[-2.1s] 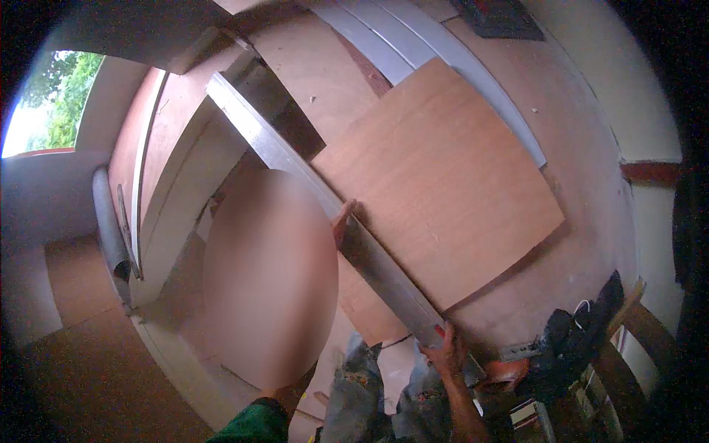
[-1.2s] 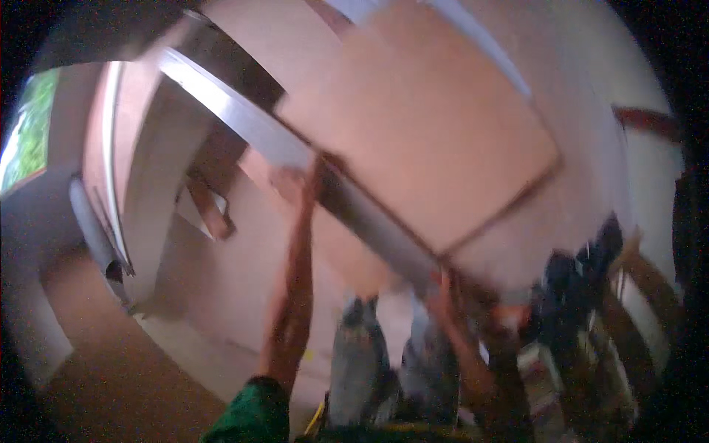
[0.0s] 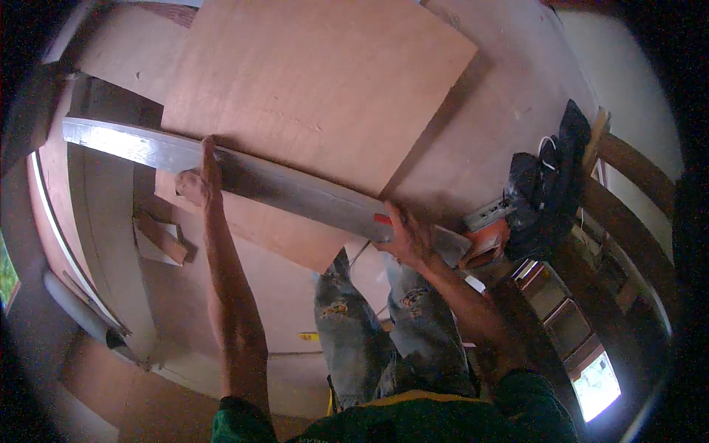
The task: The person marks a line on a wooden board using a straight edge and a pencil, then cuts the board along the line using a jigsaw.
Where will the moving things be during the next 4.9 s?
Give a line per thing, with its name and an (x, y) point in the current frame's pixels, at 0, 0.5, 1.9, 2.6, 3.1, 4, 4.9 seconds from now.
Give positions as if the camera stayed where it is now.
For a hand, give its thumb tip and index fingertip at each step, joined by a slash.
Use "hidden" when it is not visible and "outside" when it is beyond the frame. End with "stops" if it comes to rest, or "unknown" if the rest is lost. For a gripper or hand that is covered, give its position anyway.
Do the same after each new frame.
long metal straight edge: (255, 179) (261, 176) (243, 173) (208, 156) (205, 159) (206, 153) (203, 153)
red pencil: (384, 219) (378, 216) (376, 213) (388, 213) (388, 211) (387, 200) (389, 202)
left hand: (213, 139)/(212, 167) (200, 126)/(206, 143) (190, 129)/(190, 146) (211, 138)/(186, 172) (209, 144)/(188, 177) (210, 136)/(188, 168) (211, 134)/(187, 167)
right hand: (376, 242)/(387, 198) (370, 236)/(383, 191) (373, 238)/(382, 191) (373, 239)/(386, 191) (372, 238)/(385, 190) (372, 226)/(381, 180) (369, 229)/(383, 186)

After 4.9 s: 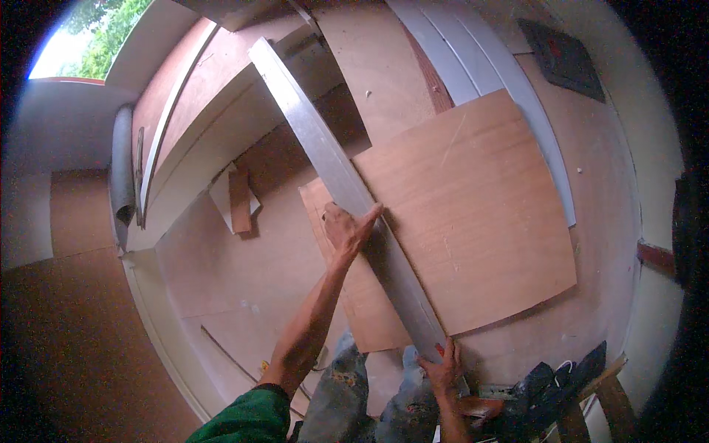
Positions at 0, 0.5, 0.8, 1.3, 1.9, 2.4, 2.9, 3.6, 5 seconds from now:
long metal straight edge: (359, 208) (360, 208) (357, 203) (339, 192) (341, 203) (368, 240) (379, 241) (592, 238) (546, 132)
red pencil: (441, 350) (442, 349) (471, 351) (383, 191) (372, 172) (448, 326) (479, 359) (547, 386) (598, 428)
left hand: (380, 205)/(338, 204) (378, 205)/(338, 204) (391, 246)/(347, 222) (399, 255)/(350, 231) (407, 255)/(356, 230) (399, 254)/(352, 229) (409, 243)/(361, 227) (553, 220)/(505, 199) (372, 432)/(373, 430)
right hand: (414, 357)/(446, 336) (415, 355)/(448, 335) (456, 350)/(468, 342) (378, 184)/(380, 173) (362, 165)/(359, 156) (439, 322)/(436, 305) (445, 376)/(472, 357) (506, 394)/(545, 371) (569, 430)/(583, 401)

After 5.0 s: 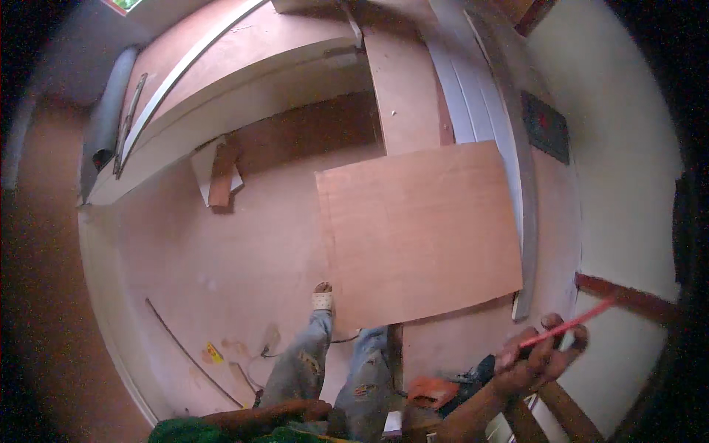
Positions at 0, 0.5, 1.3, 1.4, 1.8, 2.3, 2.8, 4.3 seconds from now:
red pencil: (565, 326) outside hidden hidden hidden hidden hidden outside
left hand: (326, 412)/(327, 410) (302, 410)/(304, 409) (264, 412)/(276, 404) (261, 407)/(272, 395) (269, 422)/(275, 410) (279, 429)/(278, 417) (286, 437)/(291, 429) (291, 433)/(295, 425)
right hand: (545, 327)/(547, 312) outside/(502, 430) outside outside outside outside outside outside

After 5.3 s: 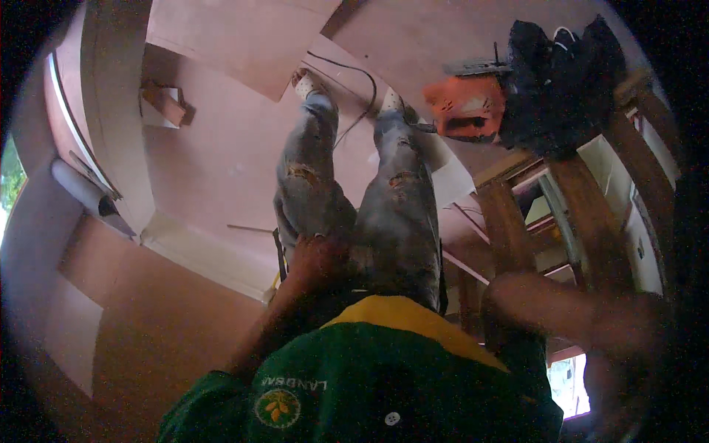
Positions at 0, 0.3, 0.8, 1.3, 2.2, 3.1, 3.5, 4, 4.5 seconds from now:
plywood board: (244, 28) (244, 28) (244, 28) (244, 28) (244, 28) (244, 28) (244, 28) (97, 84) (148, 44)
orange jigsaw: (465, 107) (465, 107) (465, 107) (465, 107) (465, 107) (457, 108) (498, 115) (377, 126) (215, 186)
left hand: (343, 257)/(339, 248) (179, 303)/(165, 285) unknown
right hand: (631, 323)/(636, 285) (583, 395)/(604, 358) unknown

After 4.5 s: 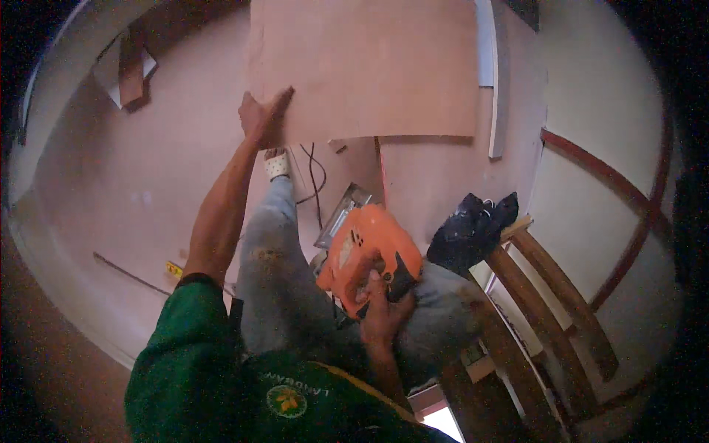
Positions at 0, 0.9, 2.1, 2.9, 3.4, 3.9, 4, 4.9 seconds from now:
plywood board: (360, 50) (360, 60) (361, 62) (361, 62) (361, 62) (361, 62) (361, 62) (367, 65)
orange jigsaw: (369, 257) (403, 201) (382, 184) (378, 186) (380, 188) (373, 197) (381, 201) (425, 206)
left hand: (289, 90)/(257, 92) (296, 125)/(258, 128) (351, 155)/(331, 118) (349, 154)/(321, 110) (344, 153)/(320, 110) (298, 112)/(247, 99) (274, 83)/(226, 88) (277, 111)/(281, 123)
right hand: (374, 271)/(381, 270) (407, 208)/(417, 204) (378, 216)/(386, 207) (374, 216)/(383, 212) (370, 217)/(383, 212) (369, 227)/(385, 214) (378, 229)/(397, 215) (436, 201)/(437, 199)

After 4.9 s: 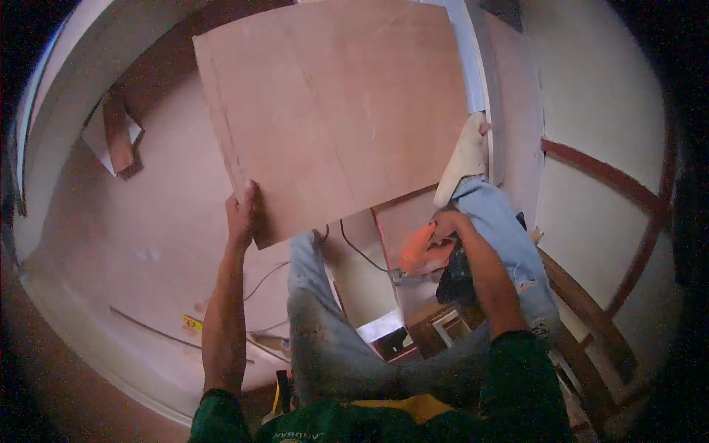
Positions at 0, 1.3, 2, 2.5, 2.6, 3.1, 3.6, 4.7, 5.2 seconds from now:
plywood board: (338, 111) (409, 82) (251, 134) (312, 70) (320, 60) (322, 114) (317, 122) (342, 109) (347, 112)
orange jigsaw: (425, 250) (405, 248) (405, 248) (405, 248) (405, 248) (405, 248) (421, 258) (438, 257) (427, 286)
left hand: (250, 182)/(258, 193) (324, 130)/(318, 161) (158, 245)/(171, 267) (230, 134)/(231, 171) (242, 121)/(242, 156) (239, 183)/(228, 204) (246, 186)/(217, 196) (263, 174)/(238, 193) (272, 173)/(242, 190)
right hand: (436, 243)/(437, 240) (477, 173)/(465, 170) (327, 215)/(329, 203) (399, 115)/(393, 124) (410, 99)/(406, 113) (390, 165)/(382, 175) (429, 246)/(434, 242) (444, 237)/(452, 220) (440, 280)/(439, 265)

